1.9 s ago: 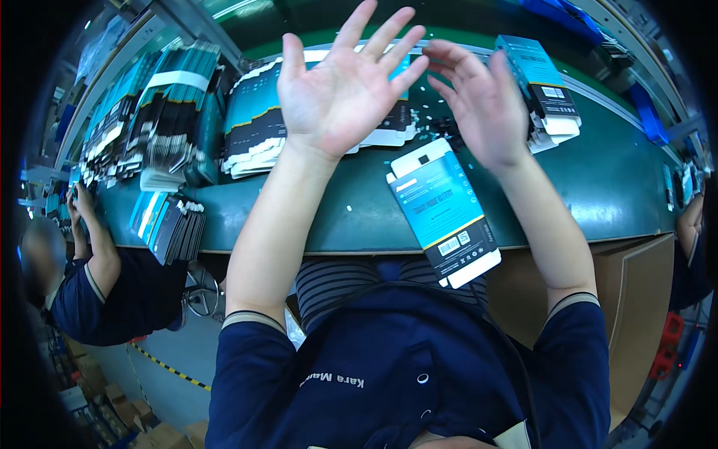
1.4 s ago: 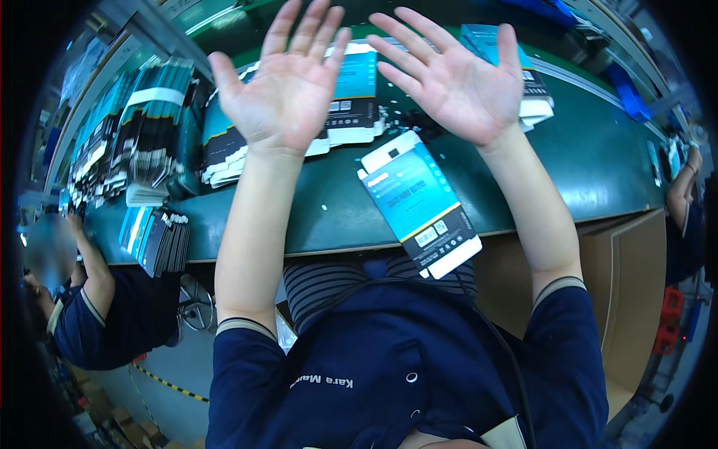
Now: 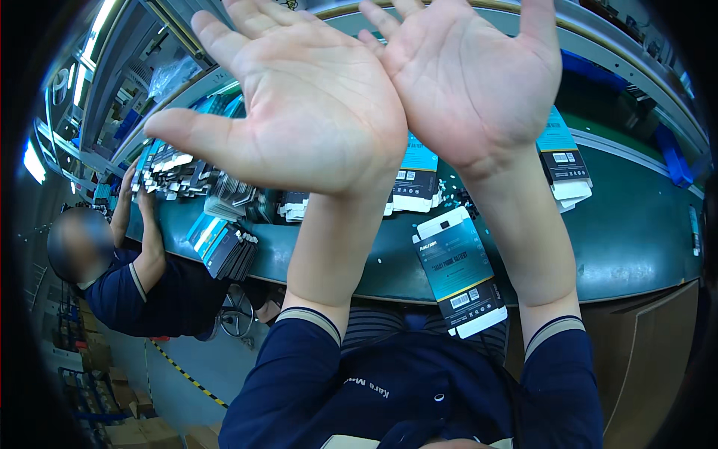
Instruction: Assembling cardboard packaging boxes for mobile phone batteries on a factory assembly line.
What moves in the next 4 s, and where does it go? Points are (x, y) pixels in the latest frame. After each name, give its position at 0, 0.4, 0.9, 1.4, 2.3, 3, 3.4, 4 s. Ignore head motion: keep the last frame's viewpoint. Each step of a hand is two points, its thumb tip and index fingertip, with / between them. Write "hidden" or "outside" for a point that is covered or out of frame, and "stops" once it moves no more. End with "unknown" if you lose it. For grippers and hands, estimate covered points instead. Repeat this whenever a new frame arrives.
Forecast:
left hand: (147, 141)/(206, 8) (176, 102)/outside (201, 24)/outside (227, 18)/outside outside (254, 2)/outside (279, 1)/outside (188, 10)/outside

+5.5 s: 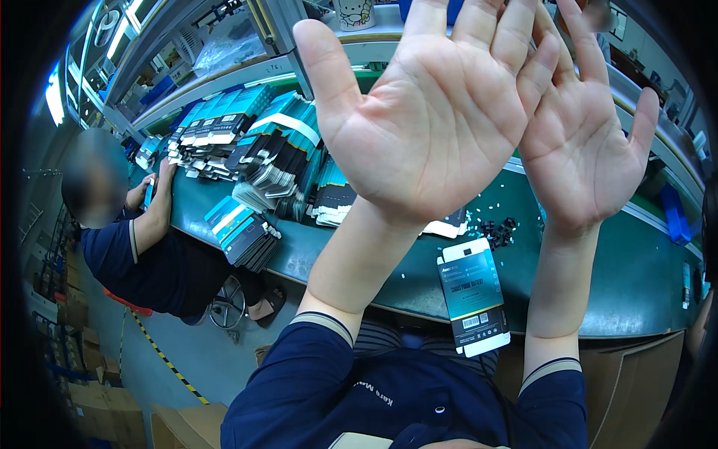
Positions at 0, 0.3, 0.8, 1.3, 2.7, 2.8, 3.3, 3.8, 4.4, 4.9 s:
teal and black battery box: (473, 297) (473, 297) (473, 297) (473, 297) (473, 297) (475, 292) (477, 218) (444, 196) (459, 195) (463, 212)
left hand: outside (310, 2)/outside (296, 4)/outside (274, 21)/outside (455, 255)/(428, 240) (453, 268)/(430, 248) (459, 176)/(451, 178) (432, 157)/(469, 150) (439, 147)/(465, 158) (455, 173)/(447, 152)
right hand: (652, 50)/outside (655, 75)/outside (652, 83)/(550, 8) (662, 98)/outside (491, 226)/(506, 232) (490, 259)/(512, 261) (507, 211)/(499, 208) (479, 173)/(456, 176) (485, 187)/(474, 200) (489, 183)/(494, 151)

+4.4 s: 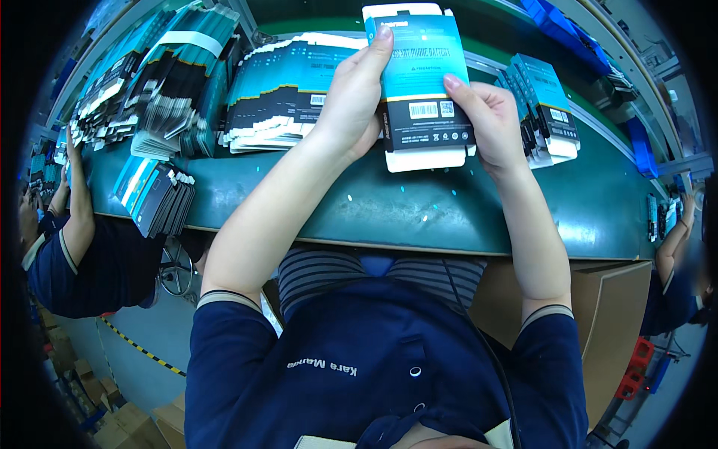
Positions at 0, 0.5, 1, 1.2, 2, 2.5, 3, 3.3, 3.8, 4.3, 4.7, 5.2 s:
teal and black battery box: (420, 85) (428, 107) (419, 132) (422, 133) (522, 75) (538, 88) (554, 102) stops
teal and black battery box: (396, 84) (396, 84) (396, 84) (396, 84) (396, 84) (396, 84) (425, 104) (417, 108) (417, 109) (439, 145) (444, 150) (444, 158)
small black hanging loop: hidden hidden hidden hidden hidden hidden hidden (475, 93) (483, 68) (467, 73) (458, 81) hidden
left hand: (386, 27)/(419, 45) (410, 59)/(396, 35) (407, 60)/(400, 54) (403, 63)/(391, 50) (353, 17)/(351, 31) (399, 79)/(375, 48) (424, 124)/(390, 66) (416, 122)/(377, 64) (421, 63)/(413, 55) (447, 99)/(448, 88) (456, 105)/(457, 90) (454, 108)/(458, 91)
right hand: (450, 78)/(433, 94) (454, 74)/(458, 38) (466, 65)/(452, 54) (456, 68)/(452, 57) (536, 64)/(530, 48) (535, 72)/(537, 61) (478, 112)/(480, 110) (473, 101)/(480, 101) (484, 75)/(485, 58) (477, 83)/(472, 64) (464, 80)/(485, 59) (462, 92)/(470, 79)

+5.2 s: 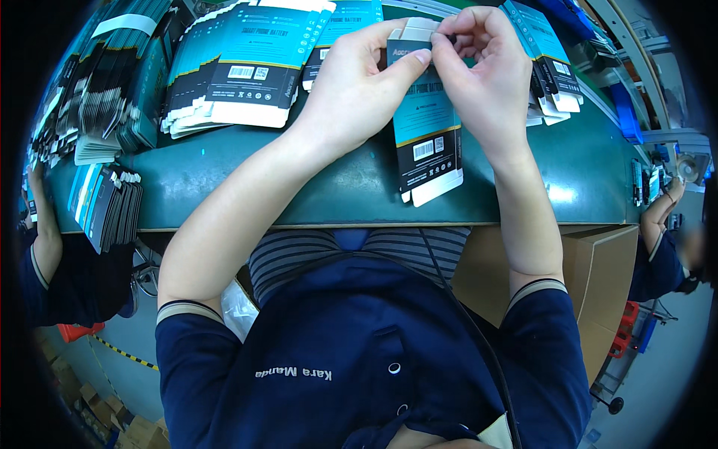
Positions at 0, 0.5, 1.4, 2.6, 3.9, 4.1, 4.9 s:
teal and black battery box: (426, 114) (428, 120) (410, 100) (410, 83) (411, 113) (402, 79) (274, 107)
left hand: (434, 57)/(437, 39) (388, 35)/(405, 32) (429, 10)/(437, 44) (383, 3)/outside (412, 21)/(381, 21) outside outside/(324, 16)
right hand: (442, 40)/(451, 26) (433, 31)/(419, 14) outside (447, 15)/(432, 9) (467, 8)/(445, 27) (498, 11)/(419, 16) (345, 159)/(315, 109)

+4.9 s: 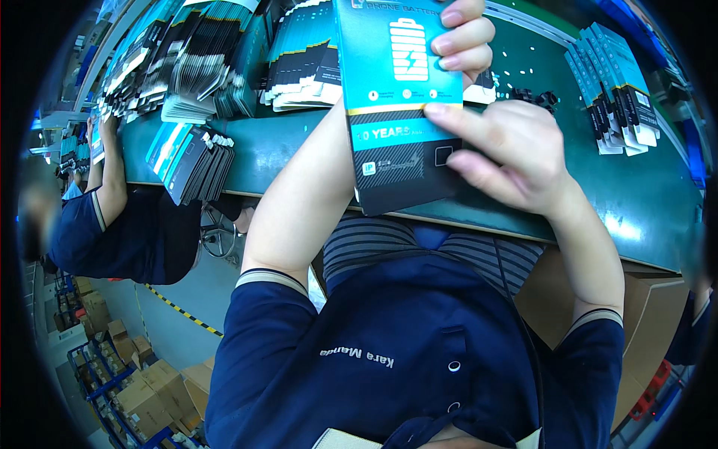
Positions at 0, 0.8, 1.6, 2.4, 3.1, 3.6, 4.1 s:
teal and black battery box: (402, 99) (429, 123) (403, 110) (399, 115) (397, 112) hidden hidden
left hand: outside/(443, 23) outside/(479, 2) outside outside outside unknown
right hand: (452, 159)/(433, 108) (444, 196)/(440, 137) (464, 167)/(459, 117) (524, 77)/(481, 71) (532, 71)/(484, 57) (539, 66)/(476, 58) (552, 62)/(474, 59)

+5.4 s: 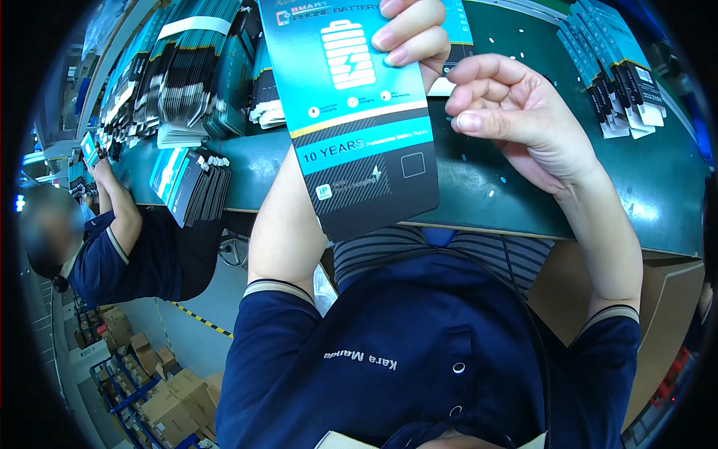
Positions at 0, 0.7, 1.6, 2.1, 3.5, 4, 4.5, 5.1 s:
teal and black battery box: (353, 110) (359, 112) (377, 115) (404, 74) (481, 126) (485, 125) (526, 130) (511, 131)
small black hanging loop: hidden hidden hidden hidden (477, 8) (482, 10) (551, 96) (529, 50)
left hand: outside outside outside outside outside/(503, 5) outside/(506, 5) (500, 241)/(588, 20) (476, 7)/(545, 23)
right hand: (476, 111)/(449, 74) (559, 27)/(452, 39) (502, 64)/(434, 75) (473, 108)/(453, 68) (474, 101)/(506, 13) (476, 101)/(508, 19) (492, 191)/(580, 86) (544, 107)/(557, 58)

